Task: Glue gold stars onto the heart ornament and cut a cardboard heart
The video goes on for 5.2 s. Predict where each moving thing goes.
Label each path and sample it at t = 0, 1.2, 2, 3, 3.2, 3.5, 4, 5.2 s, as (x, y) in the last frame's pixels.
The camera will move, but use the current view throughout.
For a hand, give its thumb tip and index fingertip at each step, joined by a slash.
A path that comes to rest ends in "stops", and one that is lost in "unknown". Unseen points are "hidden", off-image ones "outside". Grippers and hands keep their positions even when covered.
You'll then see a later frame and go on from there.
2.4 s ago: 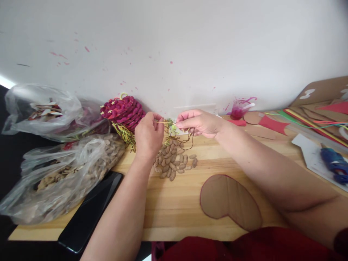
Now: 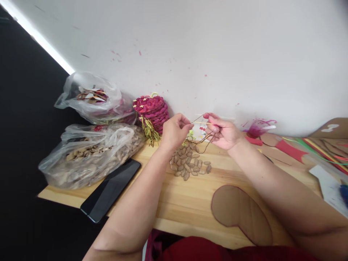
brown and yellow-green cords: (200, 136) (197, 141) (198, 144) (195, 144) (194, 146) (194, 144) (195, 134) (197, 136)
left hand: (193, 126)/(189, 126) (182, 125)/(180, 116) (200, 126)/(199, 132) (194, 128)/(193, 134) (195, 128)/(193, 134) (193, 128)/(191, 134) (192, 128)/(192, 134) (188, 127)/(187, 126)
right hand: (207, 119)/(205, 117) (206, 127)/(198, 120) (202, 130)/(195, 123) (193, 123)/(190, 121) (187, 127)/(190, 128) (191, 127)/(197, 125) (213, 101)/(214, 107) (219, 94)/(222, 100)

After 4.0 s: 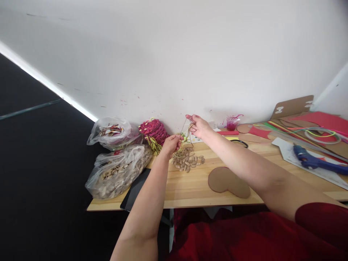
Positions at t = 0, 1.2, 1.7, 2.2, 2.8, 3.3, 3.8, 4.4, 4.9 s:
brown and yellow-green cords: (185, 138) (187, 139) (180, 140) (181, 142) (180, 138) (183, 139) (175, 137) (173, 140) (177, 143)
left hand: (182, 135)/(183, 139) (179, 135)/(179, 134) (167, 134)/(166, 132) (180, 133)/(180, 131) (157, 134)/(155, 132) (182, 125)/(183, 129) (163, 124)/(165, 126) (158, 125)/(160, 127) (170, 129)/(170, 129)
right hand: (190, 114)/(192, 117) (191, 110)/(195, 113) (179, 120)/(180, 122) (174, 123)/(174, 122) (180, 114)/(179, 116) (176, 124)/(174, 123) (185, 130)/(186, 131) (194, 136)/(195, 137) (191, 134)/(188, 129)

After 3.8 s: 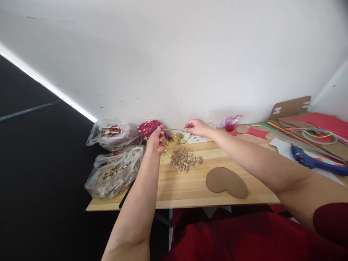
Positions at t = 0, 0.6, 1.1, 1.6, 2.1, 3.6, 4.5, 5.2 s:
brown and yellow-green cords: (173, 138) (171, 140) (175, 143) (177, 145) (176, 144) (177, 146) (177, 146) (174, 147)
left hand: (161, 124)/(163, 127) (157, 126)/(158, 127) (168, 130)/(169, 130) (172, 131)/(172, 132) (167, 131)/(166, 131) (169, 130)/(172, 133) (175, 135)/(173, 137) (165, 131)/(165, 134)
right hand: (183, 131)/(184, 132) (192, 136)/(193, 137) (189, 135)/(186, 130) (172, 138)/(176, 137) (182, 140)/(185, 139) (174, 135)/(179, 136) (174, 135)/(179, 135) (174, 142)/(179, 140)

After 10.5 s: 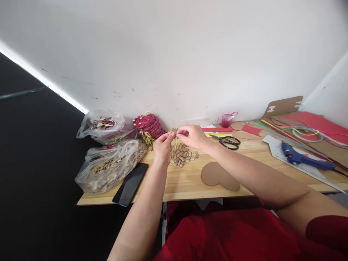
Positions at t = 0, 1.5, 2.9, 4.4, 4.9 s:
brown and yellow-green cords: (176, 141) (178, 141) (180, 141) (165, 124) (181, 131)
left hand: (176, 132)/(173, 133) (179, 132)/(176, 131) (181, 135)/(179, 133) (161, 106)/(159, 109) (187, 112)/(182, 115)
right hand: (178, 135)/(177, 137) (178, 132)/(178, 135) (181, 136)/(181, 138) (202, 130)/(201, 128) (180, 118)/(180, 120)

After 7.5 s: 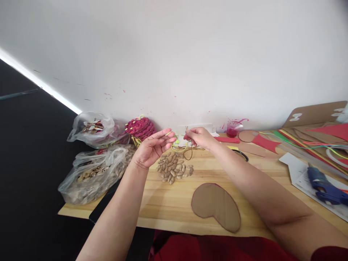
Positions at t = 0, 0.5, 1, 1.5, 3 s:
brown and yellow-green cords: (185, 146) (188, 145) (182, 147) (178, 148) (177, 151)
left hand: (165, 142)/(169, 131) (175, 144)/(178, 135) (179, 138)/(178, 135) (178, 136)/(174, 138) (175, 145)/(176, 140)
right hand: (185, 131)/(185, 139) (188, 121)/(184, 127) (179, 132)/(185, 142) (176, 137)/(181, 147) (174, 148)/(178, 157)

